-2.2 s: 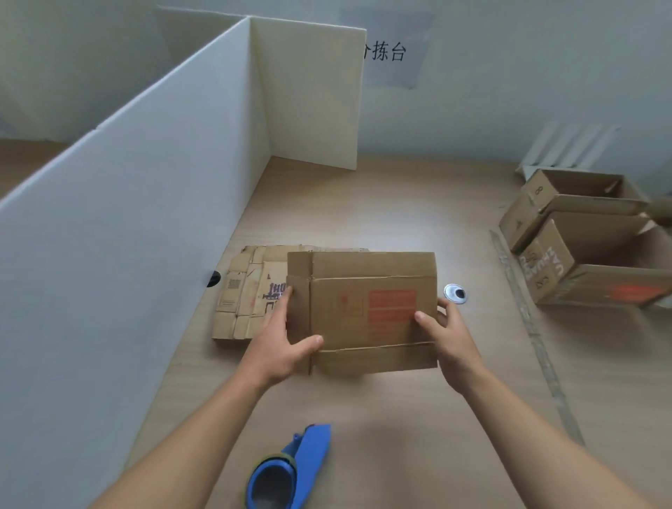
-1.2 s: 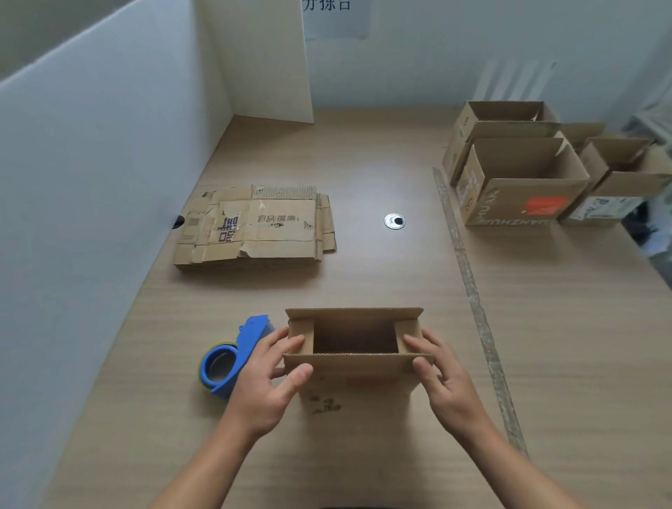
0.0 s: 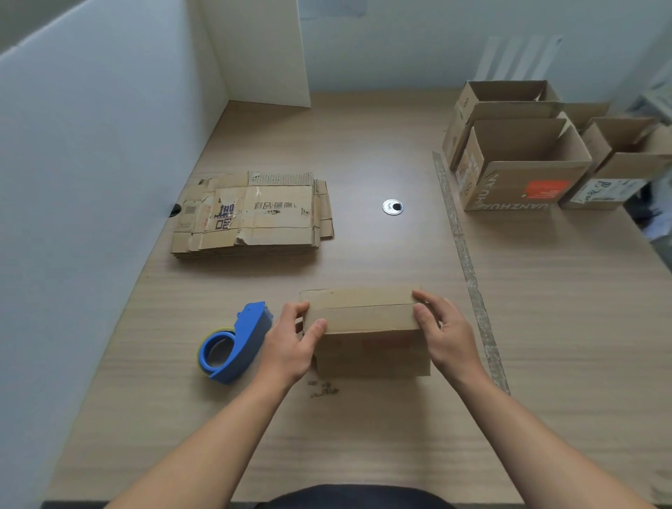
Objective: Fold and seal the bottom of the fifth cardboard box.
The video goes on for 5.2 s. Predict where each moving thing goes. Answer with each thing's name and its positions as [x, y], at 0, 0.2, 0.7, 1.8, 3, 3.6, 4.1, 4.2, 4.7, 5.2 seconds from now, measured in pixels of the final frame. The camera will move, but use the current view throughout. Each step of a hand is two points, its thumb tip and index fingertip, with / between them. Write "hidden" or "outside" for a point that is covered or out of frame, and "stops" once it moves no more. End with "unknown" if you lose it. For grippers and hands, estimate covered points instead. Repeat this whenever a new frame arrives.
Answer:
small brown cardboard box: [365, 330] [357, 333] [329, 333] [308, 329] [318, 334] [309, 334] [305, 333] stops
blue tape dispenser: [235, 343] [235, 343] [235, 343] [235, 343] [235, 343] [201, 335] [203, 342] [212, 341] [212, 342] [217, 314]
left hand: [323, 320]/[309, 302] [314, 332]/[304, 313] [283, 340]/[271, 321] [264, 332]/[249, 313] [283, 339]/[275, 317] [230, 346]/[208, 318] [214, 363]/[209, 322] [218, 365]/[219, 325] [226, 352]/[213, 318] [216, 329]/[209, 288]
right hand: [415, 307]/[410, 293] [407, 316]/[406, 298] [375, 322]/[373, 306] [350, 333]/[347, 316] [318, 351]/[317, 326] [314, 348]/[317, 323] [307, 344]/[316, 321] [311, 339]/[316, 321] [312, 338]/[317, 319] [322, 323]/[318, 323]

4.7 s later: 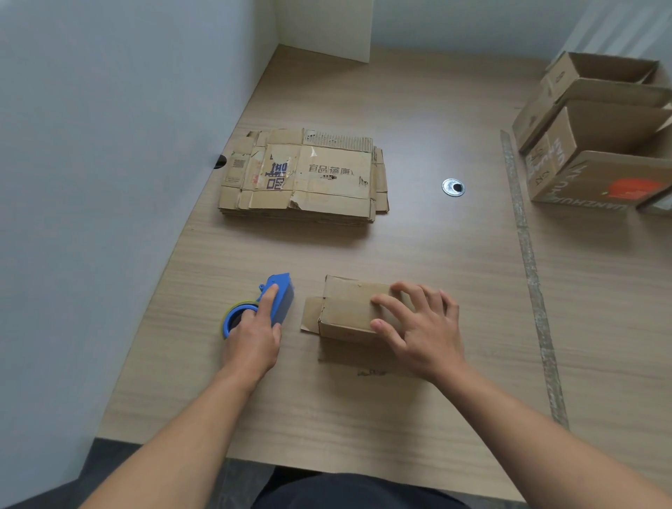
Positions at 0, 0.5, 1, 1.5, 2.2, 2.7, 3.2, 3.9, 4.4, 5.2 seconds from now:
small brown cardboard box: [368, 314] [370, 314] [400, 327] [408, 339] [408, 339] [408, 339] [408, 339] [408, 339] [408, 339] [398, 341]
blue tape dispenser: [261, 307] [290, 278] [472, 292] [520, 294] [613, 307] [566, 299] [595, 303] [622, 322] [618, 317] [613, 331]
left hand: [276, 319]/[265, 283] [275, 296]/[272, 253] [335, 326]/[362, 299] [350, 328]/[375, 303] [364, 314]/[390, 281] [398, 300]/[412, 286] [416, 300]/[422, 291] [416, 302]/[422, 286] [424, 302]/[421, 284] [419, 305]/[424, 285]
right hand: [376, 319]/[377, 299] [391, 306]/[379, 303] [402, 303]/[396, 272] [410, 303]/[395, 305] [439, 301]/[442, 312] [453, 327]/[445, 334] [454, 334]/[449, 340] [478, 314]/[470, 319] [443, 324]/[443, 341] [443, 307]/[435, 315]

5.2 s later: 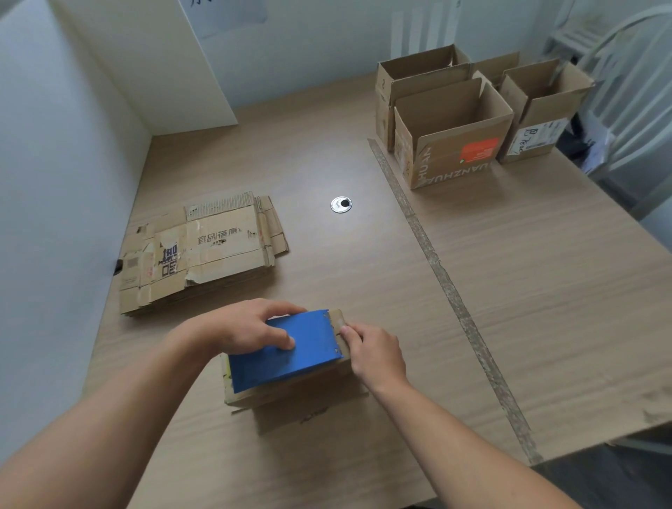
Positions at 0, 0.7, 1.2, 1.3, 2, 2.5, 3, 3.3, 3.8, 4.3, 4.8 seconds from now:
small brown cardboard box: [299, 380] [283, 370] [284, 371] [283, 368] [285, 367] [290, 364] [293, 361] [299, 359] [274, 367] [287, 357] [302, 353]
blue tape dispenser: [284, 349] [205, 374] [198, 375] [171, 379] [135, 409] [129, 414] [161, 401] [169, 402] [158, 408] [148, 404] [162, 398]
left hand: [295, 341]/[310, 315] [209, 366]/[241, 337] [205, 369]/[232, 336] [174, 373]/[211, 342] [137, 408]/[167, 375] [125, 411]/[165, 378] [170, 392]/[191, 366] [183, 386]/[199, 358] [159, 393]/[170, 356] [144, 393]/[154, 354] [156, 386]/[156, 349]
right hand: [345, 324]/[345, 334] [335, 325]/[337, 330] [322, 327]/[347, 320] [322, 328]/[347, 320] [319, 326]/[343, 313] [320, 328]/[345, 317] [309, 324]/[341, 315] [321, 323]/[346, 314] [241, 357]/[252, 327] [215, 383]/[236, 348] [247, 419]/[242, 373]

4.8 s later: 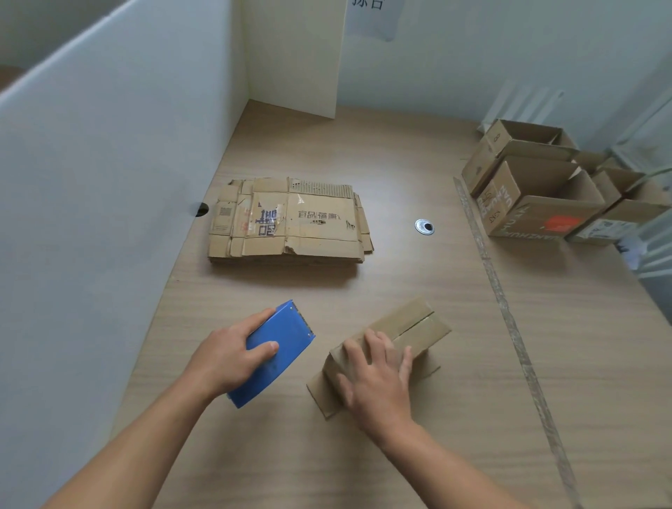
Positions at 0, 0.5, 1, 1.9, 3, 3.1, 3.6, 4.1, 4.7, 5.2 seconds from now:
small brown cardboard box: [386, 352] [375, 331] [376, 334] [376, 334] [376, 334] [376, 334] [376, 334] [376, 334] [372, 325] [377, 322]
blue tape dispenser: [271, 353] [286, 345] [304, 344] [323, 359] [324, 400] [335, 399] [338, 397] [338, 394] [332, 390] [322, 379]
left hand: [270, 339]/[272, 303] [289, 336]/[291, 299] [298, 358]/[313, 311] [314, 383]/[340, 338] [331, 393]/[350, 365] [342, 392]/[359, 364] [349, 390]/[364, 363] [348, 389]/[364, 364] [343, 385]/[358, 357] [326, 377]/[346, 349]
right hand: [335, 397]/[344, 352] [378, 382]/[349, 352] [380, 352]/[381, 319] [369, 342]/[370, 348] [425, 375]/[430, 383] [426, 376]/[429, 382] [423, 375]/[425, 383] [415, 383]/[413, 383] [399, 389]/[384, 351] [393, 371]/[386, 339]

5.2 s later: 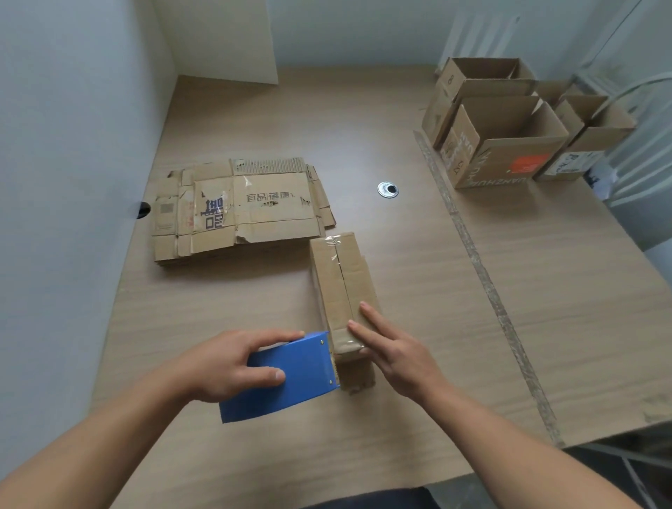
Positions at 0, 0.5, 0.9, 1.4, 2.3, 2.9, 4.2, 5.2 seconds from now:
small brown cardboard box: [344, 299] [345, 295] [346, 293] [350, 292] [344, 322] [360, 319] [323, 302] [331, 300]
blue tape dispenser: [280, 376] [274, 356] [287, 356] [303, 352] [247, 335] [243, 337] [244, 341] [261, 348]
left hand: [283, 373]/[303, 339] [285, 345]/[299, 313] [296, 342]/[308, 305] [310, 352]/[312, 312] [245, 321]/[240, 281] [239, 321]/[233, 282] [242, 328]/[236, 288] [260, 374]/[275, 335]
right hand: [361, 349]/[349, 319] [357, 352]/[344, 322] [341, 344]/[342, 322] [334, 336]/[344, 307] [339, 344]/[334, 293] [308, 350]/[319, 306] [333, 355]/[315, 324] [318, 317]/[320, 282]

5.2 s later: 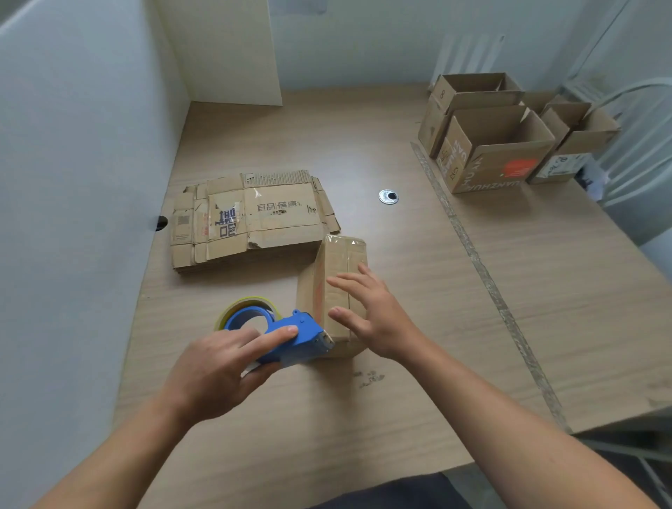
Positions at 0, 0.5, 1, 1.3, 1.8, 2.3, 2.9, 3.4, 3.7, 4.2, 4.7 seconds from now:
small brown cardboard box: [336, 294] [336, 294] [336, 294] [336, 294] [336, 294] [336, 294] [336, 294] [336, 294] [336, 294] [327, 285] [327, 283]
blue tape dispenser: [278, 334] [303, 345] [312, 346] [296, 347] [285, 340] [270, 344] stops
left hand: [278, 358]/[291, 322] [291, 355]/[306, 313] [304, 350]/[322, 304] [296, 346]/[318, 304] [304, 329]/[327, 303] [292, 331]/[307, 303] [287, 332]/[303, 303] [288, 330]/[303, 303] [291, 328]/[308, 301] [290, 331]/[304, 303] [283, 334]/[300, 307]
right hand: [329, 308]/[330, 277] [342, 320]/[342, 324] [359, 325]/[357, 334] [393, 331]/[391, 344] [391, 337]/[384, 347] [360, 338]/[357, 352] [359, 334]/[363, 339] [349, 337]/[361, 347] [354, 337]/[364, 351] [354, 332]/[341, 300] [348, 324]/[329, 306]

